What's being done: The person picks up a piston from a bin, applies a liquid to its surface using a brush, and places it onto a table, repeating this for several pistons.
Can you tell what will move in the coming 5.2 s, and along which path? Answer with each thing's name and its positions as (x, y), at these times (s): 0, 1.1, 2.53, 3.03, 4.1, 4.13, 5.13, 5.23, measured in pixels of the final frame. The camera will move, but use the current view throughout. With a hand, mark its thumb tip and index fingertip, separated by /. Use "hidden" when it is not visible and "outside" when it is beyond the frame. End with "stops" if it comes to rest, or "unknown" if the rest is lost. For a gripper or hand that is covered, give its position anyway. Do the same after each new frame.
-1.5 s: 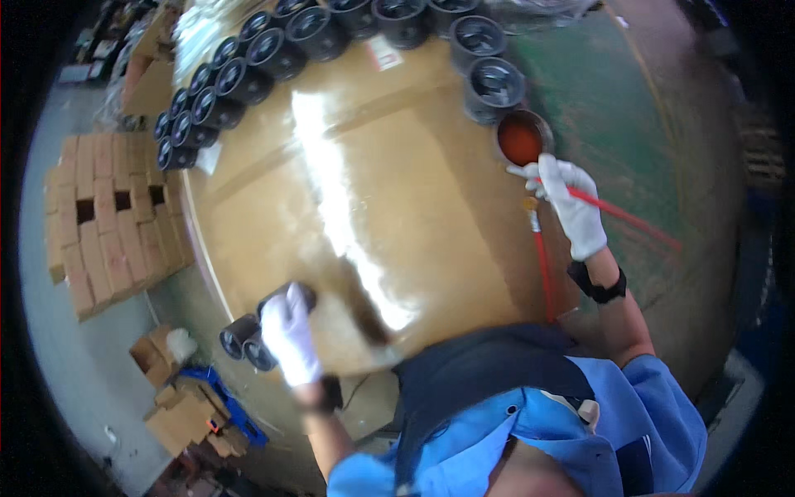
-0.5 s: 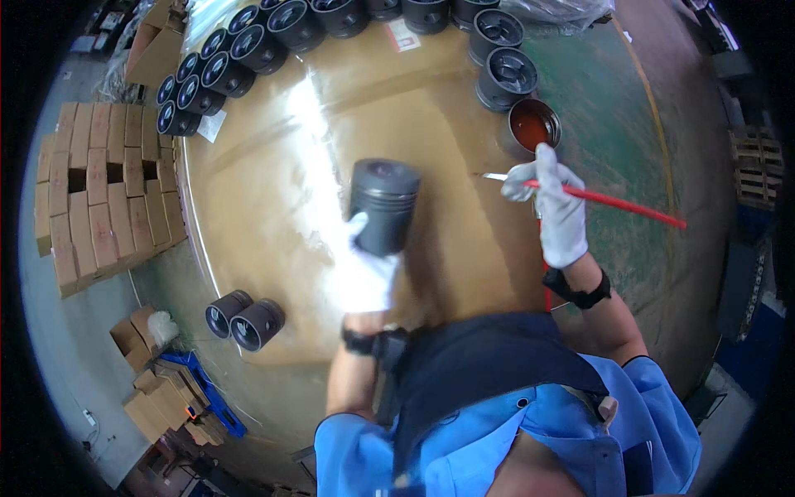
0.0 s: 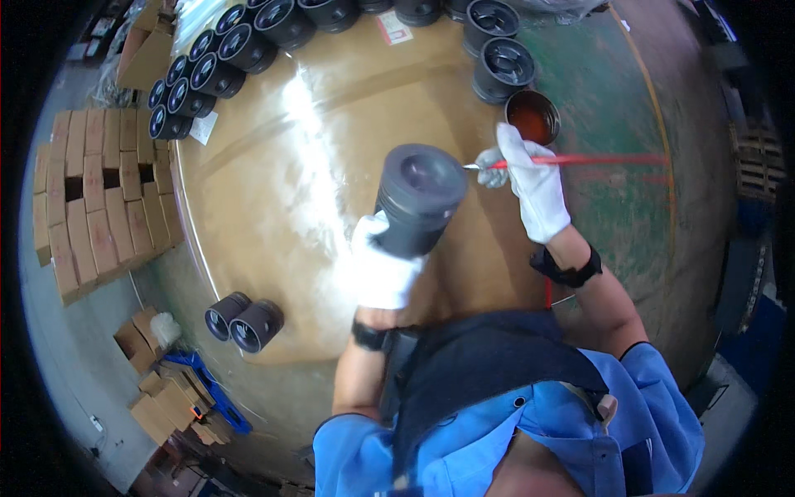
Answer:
thin red-handled brush: (565, 160) (570, 206) (558, 214) (550, 132) (564, 217) (567, 217) (583, 190) (563, 209)
dark grey piston: (419, 199) (427, 25) (435, 23) stops
dark grey piston: (257, 326) (257, 326) (403, 212) (431, 235) (444, 71) stops
dark grey piston: (227, 316) (227, 316) (227, 316) (227, 316) (227, 316) (227, 316) (339, 226) (373, 216)
left hand: (378, 221)/(393, 194) (436, 46)/(437, 29) (383, 226)/(388, 211) (406, 246)/(409, 227) (414, 121)/(413, 88) (383, 141)/(375, 109) (345, 256)/(334, 243) (367, 238)/(367, 220)
right hand: (501, 126)/(485, 163) (502, 188)/(498, 197) (496, 173)/(474, 201) (492, 130)/(485, 171) (504, 191)/(499, 209) (510, 187)/(502, 203) (540, 150)/(512, 172) (513, 170)/(486, 197)

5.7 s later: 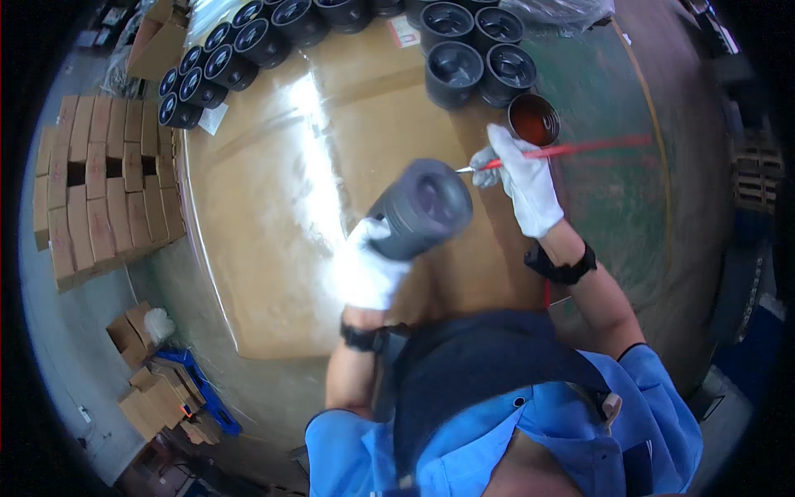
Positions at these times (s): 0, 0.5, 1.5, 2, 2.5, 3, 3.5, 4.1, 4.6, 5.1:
thin red-handled brush: (553, 152) (511, 254) (526, 259) (527, 249) stops
dark grey piston: (419, 209) (395, 179) (391, 19) stops
left hand: (387, 234)/(396, 207) (389, 175)/(392, 172) (377, 100)/(374, 79) (380, 312)/(376, 300) (456, 387)/(460, 389) (520, 419)/(523, 414) (567, 405)/(571, 398) (552, 452)/(555, 449) (528, 425)/(523, 425) (531, 420)/(527, 422)
right hand: (496, 127)/(480, 163) (451, 230)/(440, 218) (487, 219)/(486, 211) (468, 259)/(457, 256) (453, 372)/(451, 374) (491, 439)/(491, 434) (520, 448)/(518, 442) (501, 440)/(500, 435) (509, 408)/(508, 404) (520, 419)/(518, 422)

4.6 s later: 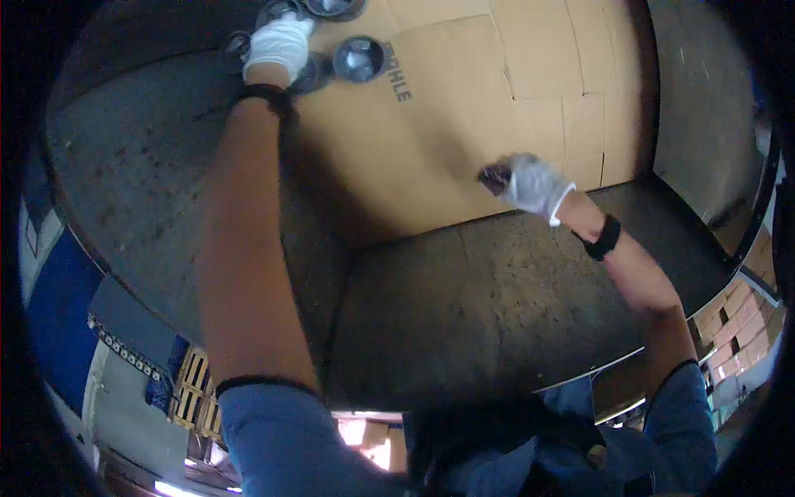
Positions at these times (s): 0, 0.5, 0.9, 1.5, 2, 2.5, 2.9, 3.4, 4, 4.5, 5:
dark grey piston: (281, 15) (300, 69) (325, 130) (374, 242) (545, 483) (625, 433) (692, 395) (664, 391) (662, 400) (662, 400) hidden
dark grey piston: (311, 71) (305, 67) (311, 103) (423, 280) (561, 461) (591, 429) (661, 407) (652, 396) (652, 406) (652, 406) hidden
dark grey piston: (335, 6) (383, 27) (426, 51) (495, 100) (693, 348) (656, 420) (624, 418) (626, 426) (623, 425) (623, 425) hidden
dark grey piston: (359, 58) (364, 57) (367, 55) (479, 160) (635, 369) (639, 409) (621, 402) (625, 415) (624, 418) (624, 418) hidden
left hand: (295, 38)/(306, 21) (296, 52)/(301, 37) (303, 89)/(307, 67) (393, 273)/(388, 250) (537, 463)/(547, 465) (618, 430)/(622, 413) (675, 403)/(682, 395) (655, 398)/(653, 396) unknown
right hand: (490, 181)/(488, 174) (343, 47)/(332, 23) (353, 44)/(333, 21) (487, 137)/(470, 115) (658, 363)/(672, 339) (642, 422)/(658, 408) (622, 413)/(630, 406) (628, 421)/(631, 421) (682, 401)/(687, 399) (660, 437)/(668, 425) (677, 426)/(680, 415)

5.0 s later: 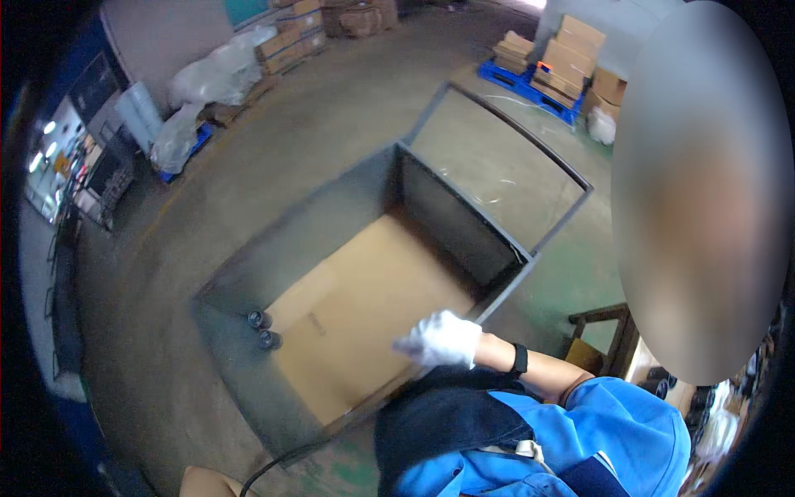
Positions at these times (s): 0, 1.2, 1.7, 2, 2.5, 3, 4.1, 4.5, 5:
dark grey piston: (258, 321) (258, 321) (258, 321) (258, 321) (258, 321) (264, 322) (303, 351) (326, 360) (529, 400)
dark grey piston: (270, 339) (270, 339) (270, 339) (270, 339) (270, 339) (283, 339) (330, 372) (347, 397) (491, 425)
right hand: (413, 351)/(400, 345) (609, 265)/outside (288, 128)/(264, 95) (234, 259)/(233, 255) (268, 333)/(271, 331) (270, 343)/(263, 335) (308, 360)/(303, 359) (336, 387)/(324, 376) (506, 424)/(506, 399)

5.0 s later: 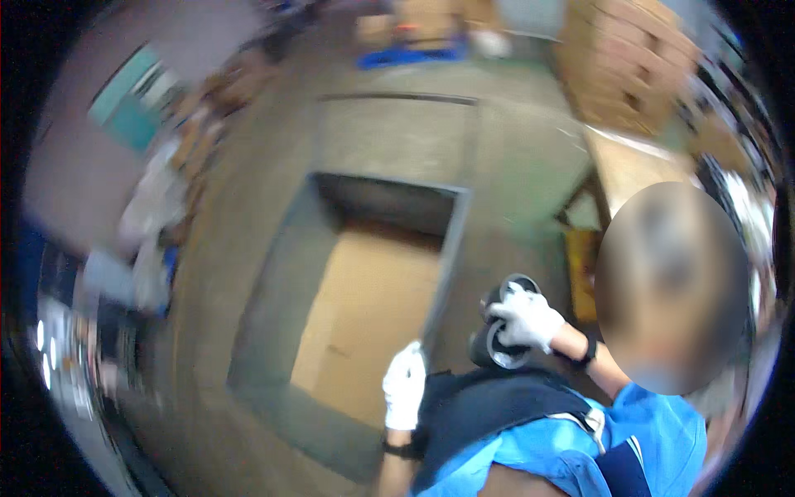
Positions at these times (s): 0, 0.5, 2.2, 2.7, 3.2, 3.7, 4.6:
thin red-handled brush: hidden (660, 361) (660, 361) (658, 358) (709, 392) (713, 382) (740, 327)
dark grey piston: hidden (667, 198) (667, 198) (696, 268) (685, 265) (702, 273) (706, 272)
dark grey piston: (511, 299) (649, 307) hidden (672, 207) stops
dark grey piston: (499, 344) (608, 333) (655, 230) stops
left hand: (417, 358)/(415, 348) (534, 274)/(538, 269) (695, 229)/(700, 234) (698, 278)/(696, 278) (689, 279)/(683, 268) (704, 261)/(704, 265) (704, 264)/(703, 270)
right hand: (505, 334)/(492, 312) (617, 331)/(621, 318) (655, 370)/(664, 367) (663, 358)/(660, 356) (715, 380)/(703, 375) (717, 367)/(708, 362) (730, 302)/(720, 301)

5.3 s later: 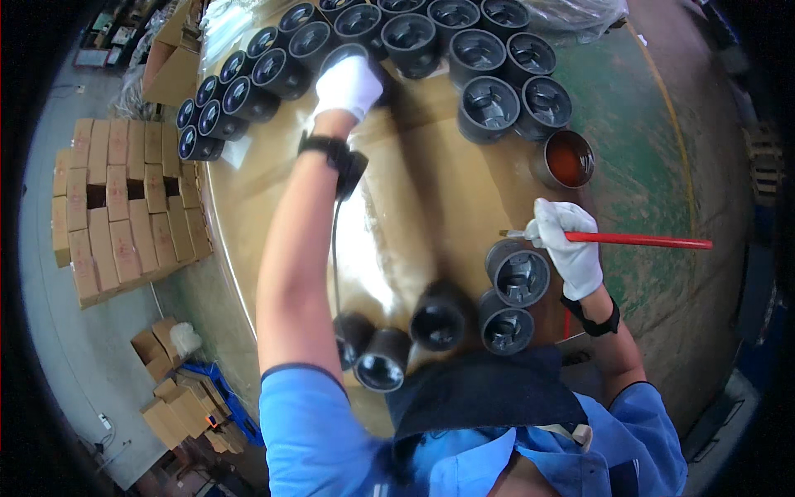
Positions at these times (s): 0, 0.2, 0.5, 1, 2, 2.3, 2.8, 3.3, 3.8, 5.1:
thin red-handled brush: (606, 239) (611, 226) (614, 220) (619, 231) (616, 243) (563, 250) (568, 170) (582, 241) (587, 220) (590, 233)
dark grey piston: (352, 72) (370, 62) (375, 63) (365, 61) stops
dark grey piston: (440, 319) (440, 319) (440, 319) (440, 319) (417, 257) (418, 248) (422, 265) (350, 149) (315, 82) (312, 98)
dark grey piston: (350, 339) (350, 339) (350, 339) (350, 339) (350, 339) (350, 339) (350, 339) (350, 339) (350, 339) (362, 258)
left hand: (373, 68)/(368, 66) (390, 64)/(383, 60) (391, 75)/(380, 72) (386, 74)/(375, 60) (406, 269)/(410, 246) (398, 257)/(407, 240) (417, 272)/(422, 251) (362, 148)/(357, 147) (336, 84)/(326, 74) (339, 275)/(346, 250)
right hand: (538, 207)/(536, 234) (552, 193)/(545, 220) (561, 190)/(552, 218) (575, 196)/(562, 221) (582, 195)/(552, 217) (506, 206)/(485, 235) (487, 178)/(488, 218) (487, 225)/(503, 248) (513, 196)/(515, 225) (546, 190)/(520, 208)

